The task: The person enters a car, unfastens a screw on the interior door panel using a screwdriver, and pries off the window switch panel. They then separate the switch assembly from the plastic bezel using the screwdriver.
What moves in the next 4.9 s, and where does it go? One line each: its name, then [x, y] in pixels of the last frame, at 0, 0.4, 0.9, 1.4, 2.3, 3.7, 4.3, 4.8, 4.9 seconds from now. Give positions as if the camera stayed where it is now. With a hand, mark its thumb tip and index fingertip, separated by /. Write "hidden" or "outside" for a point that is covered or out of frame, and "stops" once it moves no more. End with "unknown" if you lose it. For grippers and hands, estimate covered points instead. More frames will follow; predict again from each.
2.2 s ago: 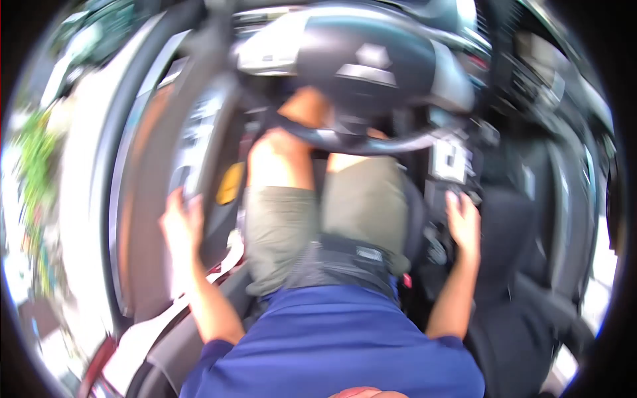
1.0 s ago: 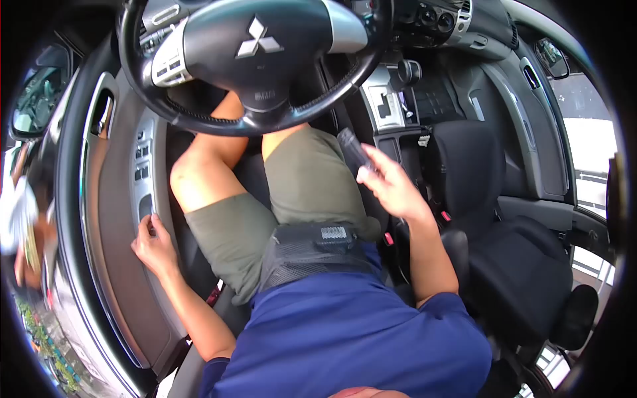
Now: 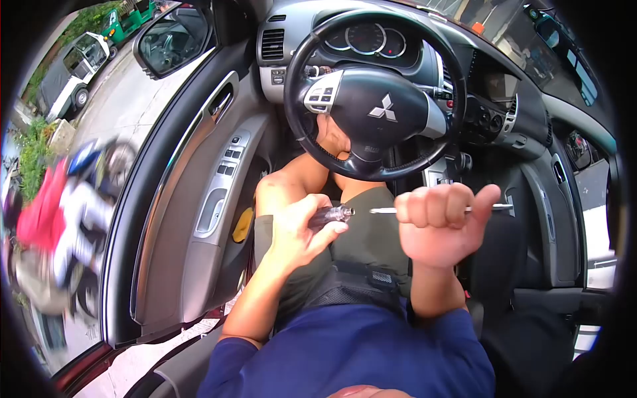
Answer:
screwdriver with dark handle: [343, 213] [321, 223] [322, 230] [328, 233] [320, 205] [255, 222] [258, 230] [274, 199] [277, 192]
left hand: [346, 225]/[329, 206] [330, 234]/[307, 213] [331, 223]/[325, 215] [342, 231]/[325, 231] [337, 220]/[334, 207] [218, 221]/[215, 224] [219, 222]/[218, 225] [223, 206]/[221, 212] [226, 199]/[222, 207]
right hand: [498, 189]/[454, 227] [460, 191]/[408, 232] [397, 190]/[369, 241] [423, 196]/[384, 238] [324, 210]/[330, 193] [271, 230]/[263, 218] [269, 238]/[261, 225] [282, 208]/[278, 200] [284, 201]/[280, 192]

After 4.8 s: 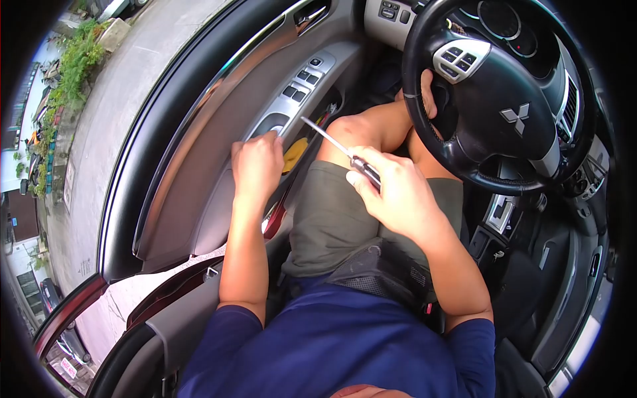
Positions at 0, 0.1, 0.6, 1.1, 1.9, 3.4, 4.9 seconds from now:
screwdriver with dark handle: [352, 158] [358, 150] [355, 139] [340, 158] [303, 200] [336, 189] [339, 173]
left hand: [279, 139]/[274, 144] [285, 131]/[277, 138] [292, 121]/[283, 130] [257, 141]/[258, 132] [252, 173]/[255, 154] [256, 166]/[259, 153] [277, 139]/[270, 137]
right hand: [359, 174]/[356, 161] [364, 166]/[361, 151] [365, 152]/[360, 138] [351, 173]/[345, 158] [318, 219]/[309, 196] [340, 201]/[338, 190] [344, 190]/[336, 165]

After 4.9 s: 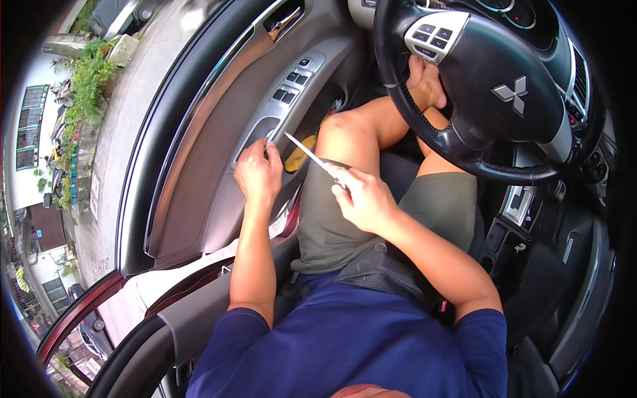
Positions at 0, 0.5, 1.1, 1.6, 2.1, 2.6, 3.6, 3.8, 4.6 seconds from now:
screwdriver with dark handle: [330, 171] [328, 160] [335, 156] [327, 144] [305, 159] [328, 142] [331, 122] [331, 126] [334, 138]
left hand: [270, 143]/[265, 141] [272, 142]/[267, 138] [280, 131]/[274, 136] [280, 131]/[273, 139] [287, 120]/[275, 131] [287, 121]/[275, 133] [290, 121]/[277, 132] [287, 131]/[277, 129] [291, 119]/[278, 132]
right hand: [337, 188]/[327, 163] [335, 173]/[325, 150] [341, 169]/[332, 147] [338, 166]/[331, 141] [301, 181]/[307, 148] [328, 157]/[326, 141] [344, 149]/[343, 145] [306, 124]/[312, 120] [348, 163]/[340, 140]

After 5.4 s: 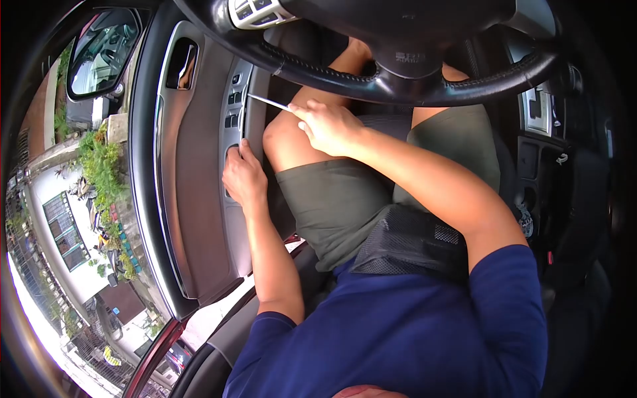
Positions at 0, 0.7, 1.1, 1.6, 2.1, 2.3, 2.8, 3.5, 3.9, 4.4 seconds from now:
screwdriver with dark handle: [289, 109] [271, 95] [274, 98] [274, 93] [279, 79] hidden hidden hidden [303, 84] [282, 142]
left hand: [244, 140]/[244, 155] [245, 139]/[246, 156] [246, 139]/[245, 157] [246, 139]/[245, 155] [245, 139]/[244, 157] [245, 139]/[245, 158] [245, 140]/[245, 157] [245, 140]/[245, 153] [243, 141]/[243, 155] [243, 155]/[243, 165]
right hand: [304, 125]/[293, 108] [287, 115]/[283, 102] [282, 116]/[280, 94] [289, 109]/[285, 94] [291, 97]/[291, 91] [303, 88]/[300, 78] [299, 73]/[304, 64] [297, 75]/[285, 67] [317, 98]/[309, 84] [300, 150]/[296, 137]

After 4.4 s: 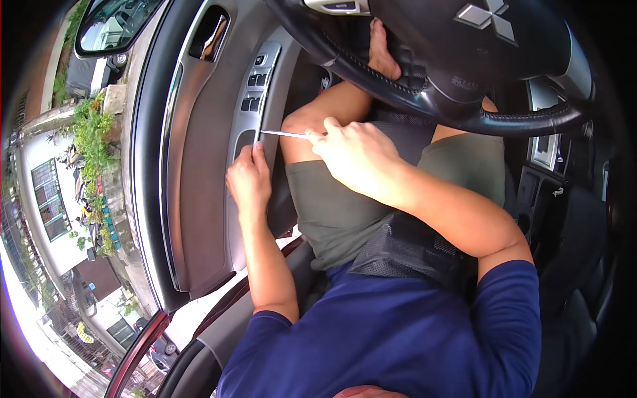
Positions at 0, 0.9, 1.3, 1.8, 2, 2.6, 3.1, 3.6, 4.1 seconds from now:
screwdriver with dark handle: [308, 136] [274, 85] [312, 128] [294, 138] [300, 137] [379, 146] [384, 141] [426, 167] [434, 172]
silver window switch panel: [250, 111] [250, 111] [249, 114] [250, 113] [244, 110] [236, 104] [230, 135] [202, 169] [213, 137]
car door with gray and brown trim: [196, 134] [196, 134] [196, 134] [196, 134] [196, 134] [196, 134] [196, 134] [196, 134] [187, 172]
left hand: [258, 144]/[255, 154] [261, 153]/[253, 158] [255, 153]/[254, 163] [256, 152]/[255, 159] [249, 151]/[247, 158] [245, 138]/[234, 142] [279, 183]/[263, 168] [188, 189]/[177, 188] [216, 169]/[205, 171]
right hand: [326, 148]/[322, 134] [277, 142]/[273, 135] [330, 145]/[332, 136] [299, 148]/[300, 138] [301, 144]/[301, 136] [360, 173]/[379, 168] [349, 195]/[369, 192] [395, 222]/[415, 220] [405, 216]/[420, 210]

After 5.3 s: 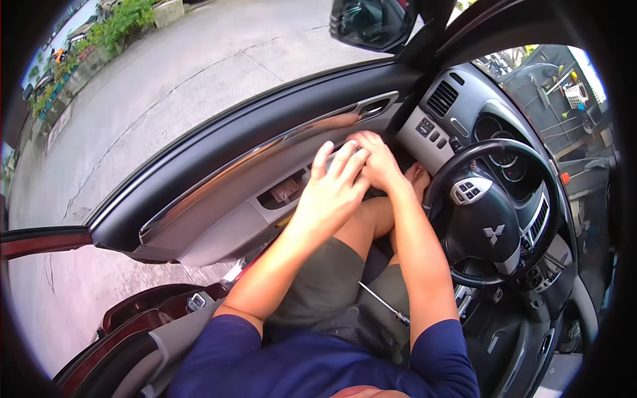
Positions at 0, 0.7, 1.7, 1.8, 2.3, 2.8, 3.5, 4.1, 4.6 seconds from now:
screwdriver with dark handle: [394, 311] [394, 311] [394, 311] [394, 311] [394, 311] [394, 311] [394, 311] [394, 311] [377, 299]
silver window switch panel: [343, 157] [389, 155] [375, 197] [374, 200] [401, 238] [368, 244] [359, 238] [359, 217] [348, 209]
cream wiring connector plug: hidden [356, 167] [355, 174] [356, 174] [356, 166] [334, 164] stops
left hand: [349, 185]/[349, 172] [350, 167]/[352, 161] [356, 175]/[358, 174] [355, 176]/[357, 175] [354, 162]/[356, 165] [338, 171]/[336, 158] [349, 259]/[363, 230] [358, 236]/[349, 190] [347, 232]/[335, 193]
right hand: [356, 160]/[348, 140] [368, 179]/[371, 160] [356, 194]/[373, 173] [358, 195]/[374, 175] [385, 223]/[402, 217] [368, 240]/[386, 226] [386, 252]/[398, 230] [371, 268]/[377, 251] [379, 298]/[383, 282]

